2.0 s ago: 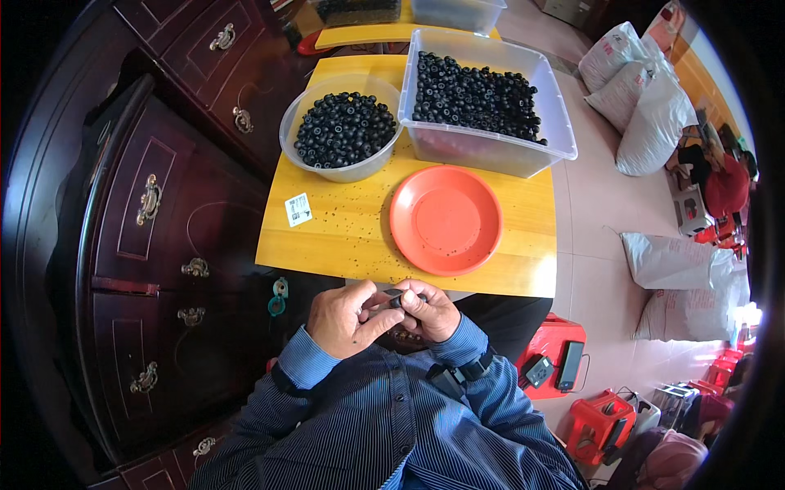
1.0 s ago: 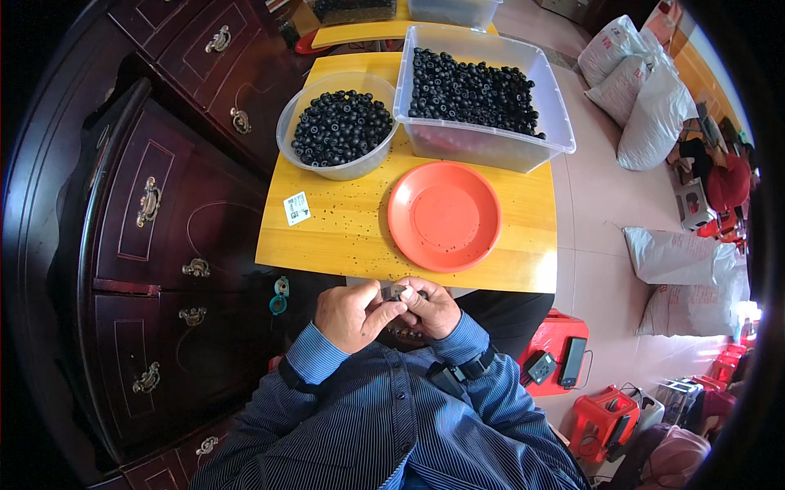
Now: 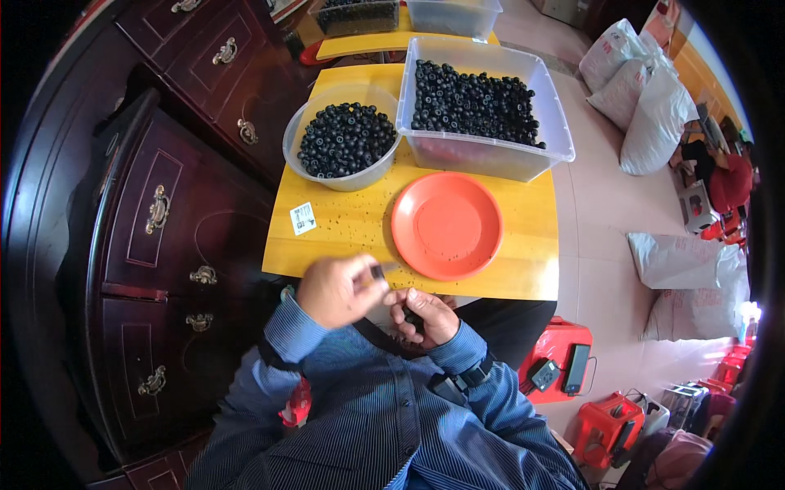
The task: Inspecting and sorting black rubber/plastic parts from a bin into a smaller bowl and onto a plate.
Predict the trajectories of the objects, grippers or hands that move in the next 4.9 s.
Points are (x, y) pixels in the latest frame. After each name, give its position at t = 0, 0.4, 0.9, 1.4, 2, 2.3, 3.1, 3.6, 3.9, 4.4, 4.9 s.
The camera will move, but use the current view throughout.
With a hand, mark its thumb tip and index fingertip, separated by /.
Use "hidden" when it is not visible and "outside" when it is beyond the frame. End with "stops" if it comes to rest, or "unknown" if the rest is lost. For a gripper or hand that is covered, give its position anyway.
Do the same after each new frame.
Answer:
small knife with pale handle: (378, 272) (383, 273) (407, 308) (400, 299) (377, 310) (376, 315) (384, 313) (389, 312) stops
left hand: (383, 283)/(372, 273) (389, 283)/(383, 261) (412, 312)/(402, 306) (410, 301)/(407, 291) (405, 301)/(398, 290) (407, 306)/(406, 290) (409, 308)/(403, 303) (414, 317)/(388, 306) stops
right hand: (414, 287)/(389, 302) (421, 279)/(389, 301) (415, 281)/(386, 287) (420, 278)/(388, 293) (419, 285)/(402, 291) (424, 289)/(406, 297) stops

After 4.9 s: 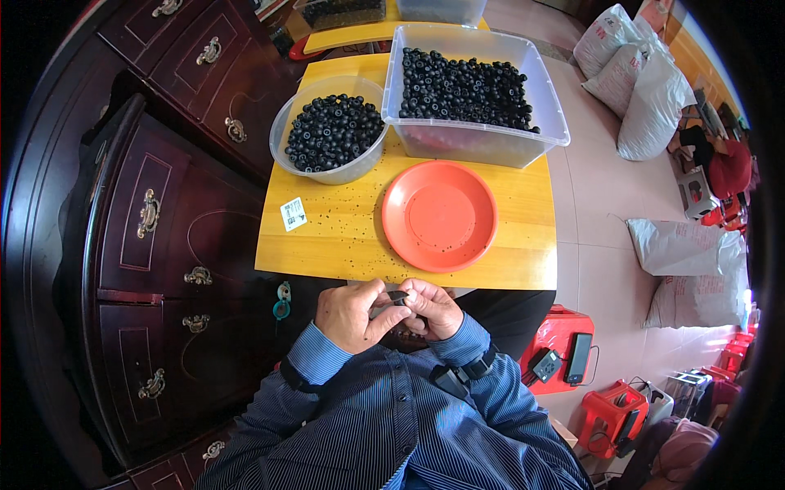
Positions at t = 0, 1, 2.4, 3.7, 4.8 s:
left hand: (408, 310)/(380, 301) (401, 307)/(397, 290) (389, 304)/(388, 285) (405, 318)/(378, 306) (400, 315)/(389, 297)
right hand: (411, 295)/(400, 293) (414, 284)/(391, 298) (401, 292)/(386, 286) (406, 289)/(397, 296) (411, 291)/(400, 295)

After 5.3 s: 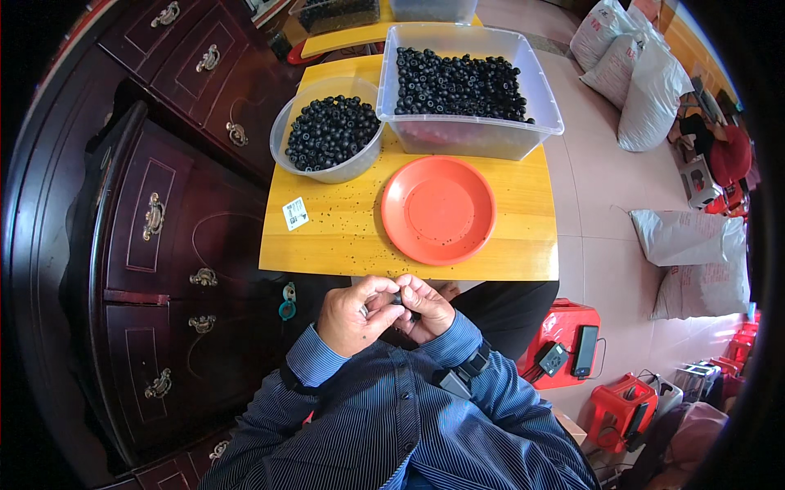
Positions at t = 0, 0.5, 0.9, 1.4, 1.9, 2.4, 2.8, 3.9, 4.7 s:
small knife with pale handle: (374, 306) (295, 204) (390, 304) (393, 300) (367, 301) (360, 307) (364, 311) (380, 301) (379, 299)
small black ring part: (397, 298) (320, 191) hidden hidden hidden hidden hidden hidden hidden
left hand: (398, 307)/(391, 288) (326, 213)/(311, 188) (393, 310)/(393, 288) (398, 312)/(391, 295) (383, 291)/(378, 283) (389, 298)/(387, 283) (391, 302)/(393, 280) (406, 309)/(377, 300) (401, 304)/(376, 299)

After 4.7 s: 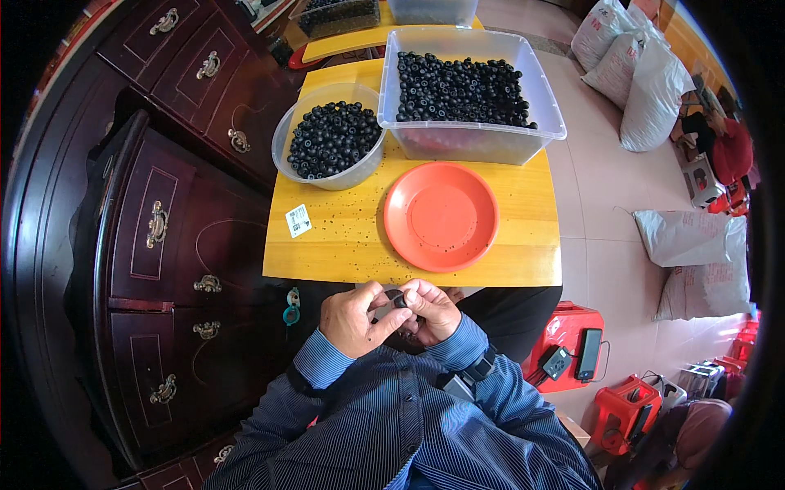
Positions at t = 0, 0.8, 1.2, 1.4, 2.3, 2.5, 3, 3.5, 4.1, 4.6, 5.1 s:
small knife with pale handle: (383, 306) (390, 305) (377, 307) (374, 301) (399, 313) (399, 315) (386, 307) (374, 309) (380, 306) (381, 304) (388, 304)
left hand: (405, 310)/(380, 306) (410, 312)/(385, 310) (402, 309)/(392, 294) (392, 304)/(383, 286) (397, 322)/(396, 305) (397, 321)/(394, 305) (394, 311)/(390, 294) (395, 304)/(382, 299) (404, 315)/(379, 300) (404, 312)/(376, 304) (406, 314)/(376, 314)
right hand: (410, 293)/(401, 293) (410, 292)/(401, 292) (410, 291)/(403, 291) (406, 291)/(397, 294) (407, 286)/(383, 286) (408, 289)/(386, 287) (404, 298)/(393, 295) (409, 293)/(401, 292) (407, 299)/(394, 295) (406, 299)/(399, 295) (407, 298)/(401, 294)

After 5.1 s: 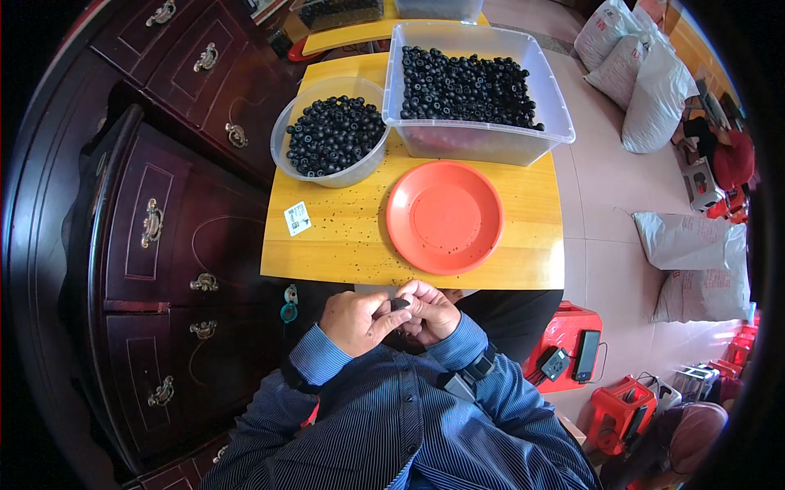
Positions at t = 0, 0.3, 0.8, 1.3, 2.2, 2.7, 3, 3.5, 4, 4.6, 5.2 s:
small knife with pale handle: (390, 306) (383, 306) (386, 306) (379, 306) (385, 306) (389, 306) (405, 326) (408, 339) (382, 341) (368, 327) (355, 313)
small black ring part: (400, 305) (398, 302) (398, 304) (398, 302) (337, 212) hidden hidden hidden hidden hidden hidden
small black ring part: hidden hidden hidden hidden (418, 317) (416, 315) hidden hidden hidden (380, 319) (374, 308)
left hand: (408, 316)/(377, 315) (405, 313)/(377, 311) (408, 315)/(379, 310) (401, 308)/(387, 294) (346, 227)/(332, 211) (400, 316)/(392, 297) (410, 333)/(405, 318) (409, 343)/(404, 326) (386, 341)/(384, 329) (375, 327)/(369, 319) (378, 320)/(355, 313)
right hand: (409, 300)/(403, 296) (409, 297)/(404, 296) (410, 298)/(403, 297) (410, 297)/(403, 295) (412, 287)/(399, 290) (420, 279)/(395, 286) (417, 282)/(390, 290) (413, 295)/(386, 303) (395, 325)/(374, 323) (394, 312)/(382, 314) (386, 296)/(374, 300)

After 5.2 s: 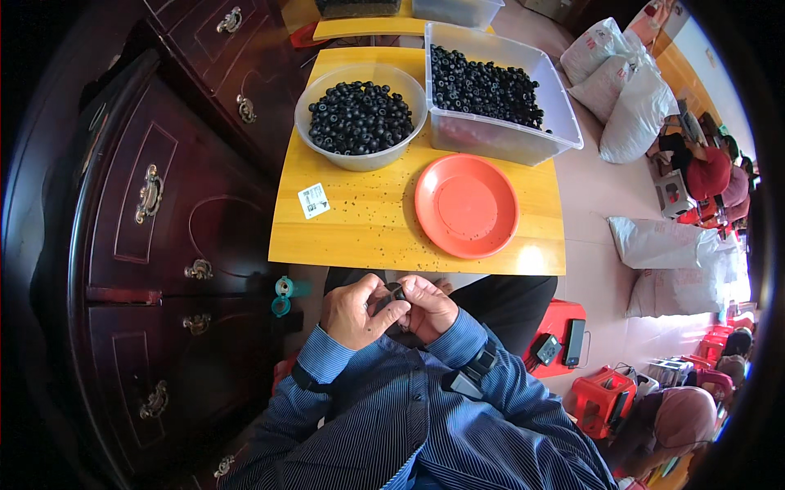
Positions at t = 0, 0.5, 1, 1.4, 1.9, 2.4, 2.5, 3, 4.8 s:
small knife with pale handle: (381, 299) (388, 293) (386, 294) (369, 303) (371, 283) (360, 277) (356, 267) (359, 203) (363, 213)
orange plastic plate: (466, 206) (466, 206) (466, 206) (466, 206) (466, 206) (466, 206) (466, 206) (466, 206) (454, 52)
small black ring part: (399, 294) (401, 290) (404, 285) (395, 285) (386, 223) hidden hidden hidden hidden
left hand: (407, 305)/(379, 299) (413, 300)/(384, 298) (406, 294)/(385, 293) (398, 292)/(388, 284) (380, 296)/(368, 275) (368, 289)/(357, 267) (362, 278)/(351, 258) (358, 215)/(355, 199) (409, 39)/(408, 34)
right hand: (411, 282)/(399, 286) (412, 279)/(403, 285) (415, 273)/(405, 279) (405, 277)/(398, 282) (391, 215)/(391, 215) (388, 152)/(386, 139) (421, 171)/(416, 163) (521, 170)/(518, 165) (562, 135)/(575, 124)

